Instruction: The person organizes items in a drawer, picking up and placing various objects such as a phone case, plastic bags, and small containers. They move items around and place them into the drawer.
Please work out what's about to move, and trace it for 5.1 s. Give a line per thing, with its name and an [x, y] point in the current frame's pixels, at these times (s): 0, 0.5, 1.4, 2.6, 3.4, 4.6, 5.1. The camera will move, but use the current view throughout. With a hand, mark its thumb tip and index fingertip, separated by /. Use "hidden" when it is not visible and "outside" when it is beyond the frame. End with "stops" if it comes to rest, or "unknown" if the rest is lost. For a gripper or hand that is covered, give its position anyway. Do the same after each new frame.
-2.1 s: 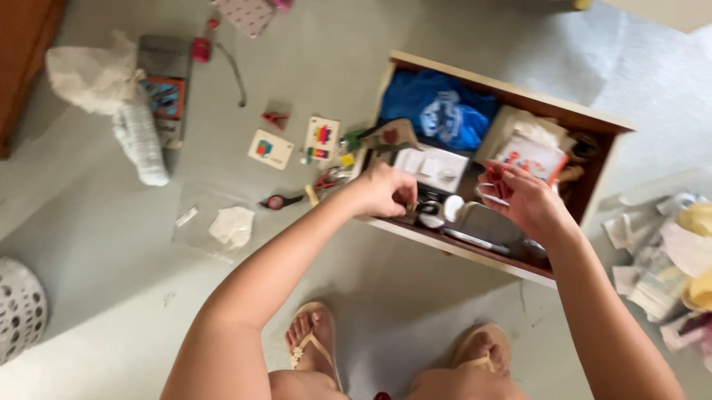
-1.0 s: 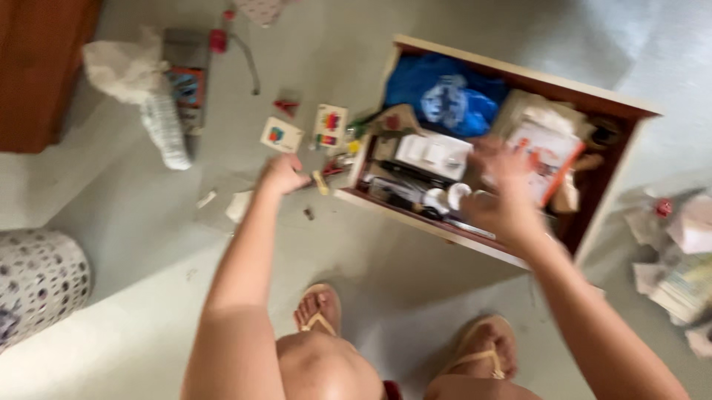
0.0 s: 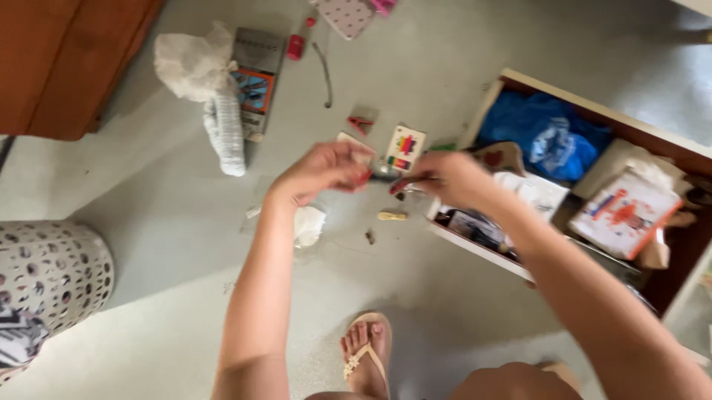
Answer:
red and black scissors: [380, 178] outside hidden hidden hidden hidden hidden
pink dotted phone case: [345, 14] [345, 14] [345, 14] [345, 14] hidden outside [354, 2]
left hand: [355, 168]/[365, 161] [395, 191]/[398, 184] [353, 135]/[353, 122] [381, 52]/[388, 27] unknown
right hand: [422, 189]/[415, 179] outside [586, 229]/[589, 209] [529, 166]/[582, 95] outside [428, 129]/[464, 104] [427, 131]/[463, 106]

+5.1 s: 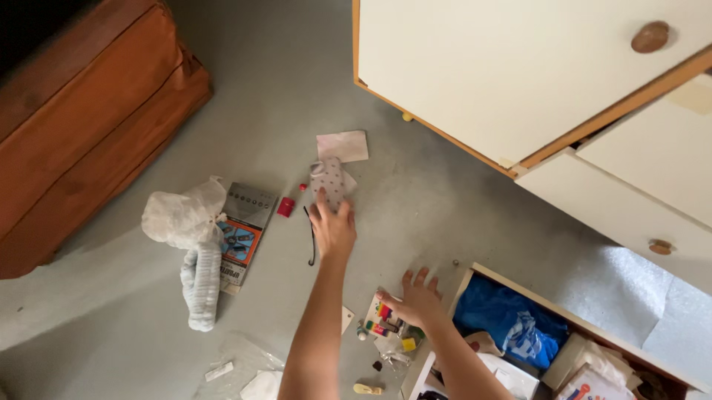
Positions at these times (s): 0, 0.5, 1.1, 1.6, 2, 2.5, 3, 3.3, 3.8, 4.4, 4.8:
pink dotted phone case: [327, 183] [419, 334] outside outside outside stops
clear bag with white pads: [256, 380] [256, 380] [256, 380] [256, 380] [256, 380] [229, 386] outside outside outside outside outside
left hand: [351, 213]/[349, 203] [420, 388]/[416, 373] [544, 399]/[546, 383] [455, 368]/[451, 351] [296, 306]/[288, 289] [263, 398]/[253, 367] outside/[343, 380] outside/[441, 398] outside/[563, 387] outside outside
right hand: [378, 294]/[411, 270] [448, 296]/[407, 293] outside/[582, 393] outside/[620, 389] outside/[548, 382] outside outside outside outside outside outside

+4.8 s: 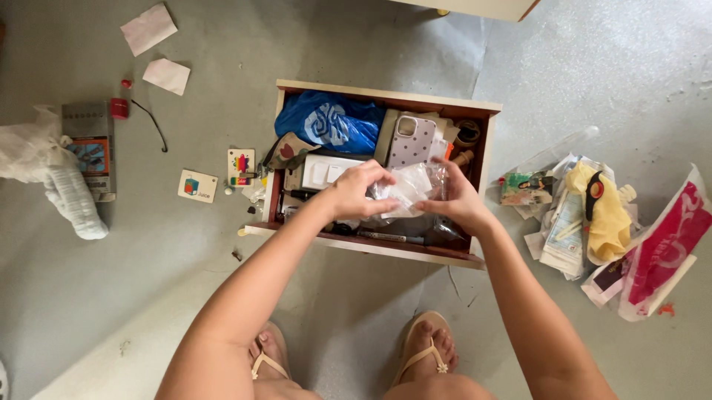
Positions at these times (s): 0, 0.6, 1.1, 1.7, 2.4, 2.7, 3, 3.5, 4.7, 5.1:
clear bag with white pads: [412, 189] [382, 210] [381, 221] [398, 227] stops
brown heart-print pouch: [287, 150] [287, 150] [279, 147] [408, 209] hidden hidden hidden hidden hidden hidden
pale blue fabric headband: [76, 201] [76, 201] [76, 201] [76, 201] [76, 201] [76, 201] [106, 178] [232, 130] outside [548, 229]
gray and orange product box: [90, 152] [90, 152] [90, 152] [90, 152] [90, 152] [90, 152] [90, 152] [104, 136] [666, 193] [525, 165]
crumpled white plastic bag: [30, 149] [30, 149] [30, 149] [30, 149] [30, 149] [30, 149] [30, 149] [30, 149] [606, 276] [499, 223]
left hand: [391, 204]/[389, 183] [388, 221]/[378, 205] [268, 152]/[264, 140] [392, 218]/[398, 195] [293, 175]/[289, 165] [100, 160]/[72, 156] [120, 189]/[105, 183] [148, 160]/[87, 135] [672, 181]/[650, 220] [500, 174]/[502, 189]
right hand: [423, 204]/[433, 161] [386, 232]/[375, 188] [388, 236]/[375, 200] [426, 234]/[420, 201] [339, 211]/[324, 192] [253, 196]/[238, 180] [192, 174]/[181, 151] [217, 125]/[231, 118] outside [537, 248]/[552, 220]

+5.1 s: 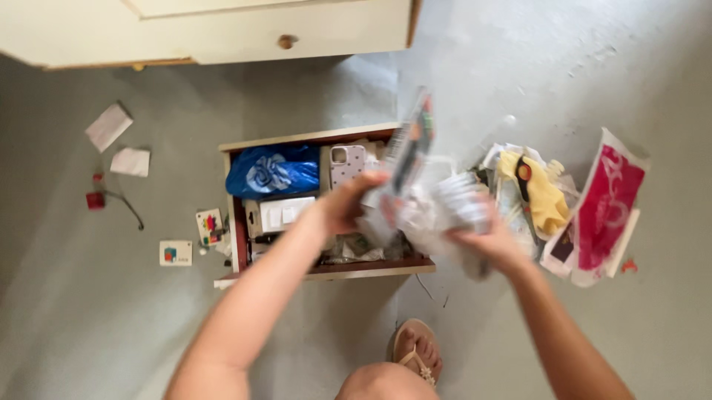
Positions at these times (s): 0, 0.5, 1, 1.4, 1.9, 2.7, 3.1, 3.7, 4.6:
pale blue fabric headband: [465, 211] [553, 164] [408, 169] [286, 191] [234, 168] [328, 166] [327, 166] [357, 177] [357, 177]
gray and orange product box: [405, 164] [370, 168] [275, 206] [272, 220] [274, 223] [293, 225] [266, 205] [261, 164] [266, 162]
crumpled white plastic bag: [423, 217] [512, 176] [517, 82] stops
left hand: [381, 177]/[403, 188] [348, 195]/[374, 196] [247, 244]/[276, 183] [248, 251]/[272, 202] [234, 176]/[216, 151] [248, 229]/[228, 220] [212, 205]/[214, 198] [232, 173]/[206, 158] [268, 177]/[234, 154]
right hand: [458, 230]/[470, 202] [539, 177]/[558, 155] [417, 181]/[423, 161] [304, 210]/[304, 179] [253, 193]/[234, 161] [315, 225]/[313, 187] [319, 176]/[320, 160] [271, 198]/[259, 151] [275, 193]/[259, 164]

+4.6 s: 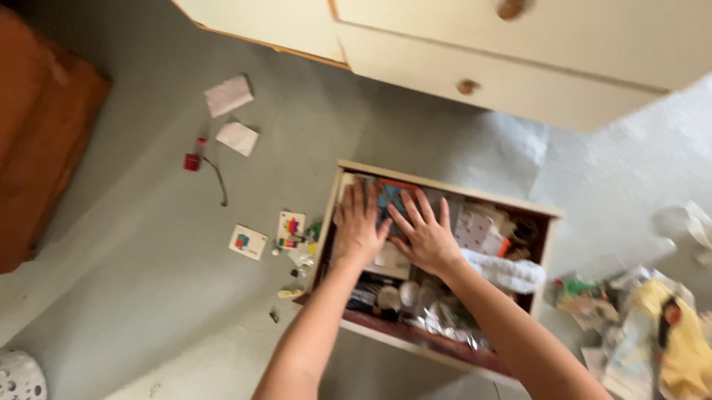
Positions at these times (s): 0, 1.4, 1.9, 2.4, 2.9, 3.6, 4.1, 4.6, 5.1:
green tree-shaped toy: [314, 230] [314, 230] [314, 230] [314, 230] [309, 230] [628, 295] [638, 356] stops
small yellow block: hidden hidden hidden hidden [292, 238] [621, 275] [691, 332] [691, 332] hidden
small clear plastic packet: hidden [308, 276] [308, 276] [308, 276] [308, 276] [353, 262] [394, 249] [392, 254] [381, 248]
left hand: [391, 218]/[371, 183] [325, 256]/[325, 252] [335, 244]/[340, 236] [330, 233]/[326, 221] [340, 237]/[328, 211] [318, 273]/[319, 262] [370, 246]/[380, 223] [375, 257]/[368, 217] [320, 242]/[323, 234]
right hand: [393, 239]/[392, 204] [360, 251]/[364, 239] [371, 261]/[373, 254] [377, 256]/[378, 249] [379, 242]/[370, 243] [665, 266]/[637, 252] [450, 256]/[443, 233] [419, 254]/[410, 255] [395, 261]/[395, 257]

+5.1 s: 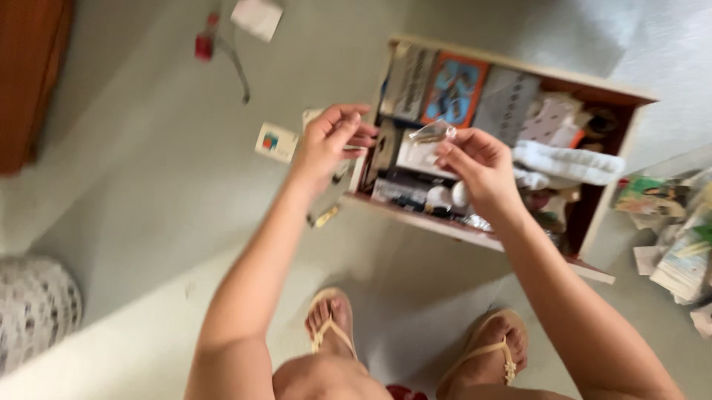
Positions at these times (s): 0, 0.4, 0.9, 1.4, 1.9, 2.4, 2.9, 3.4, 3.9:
small clear plastic packet: [432, 134] [382, 164] [379, 156] [375, 147] [375, 147] [375, 147] [375, 147] [375, 147] hidden
beige clothespin: [326, 216] [331, 206] [352, 158] [396, 164] [392, 143] [436, 163] [390, 149] hidden hidden
juice picture flashcard: [276, 142] [276, 142] [276, 142] [276, 142] [276, 142] [307, 130] [357, 132] [437, 133] [465, 163]
color picture flashcard: [311, 118] [311, 118] [311, 118] [311, 118] [311, 118] [341, 129] [278, 92] stops
small dark metal clip: [310, 220] [310, 220] [310, 220] [326, 206] [347, 192] [374, 174] [414, 148] hidden hidden
left hand: [358, 129]/[361, 122] [334, 216]/[329, 191] [348, 166]/[341, 152] [324, 207]/[324, 204] [328, 121]/[294, 88] [338, 154]/[334, 134] [364, 114]/[373, 97] [294, 156]/[275, 134] [296, 145]/[287, 130]
right hand: [447, 149]/[447, 145] [393, 175]/[396, 161] [394, 142]/[374, 145] [423, 128]/[401, 145] [411, 117]/[403, 129] [456, 134]/[447, 144] [435, 116]/[402, 127] [445, 125]/[434, 114] [458, 154]/[447, 143]

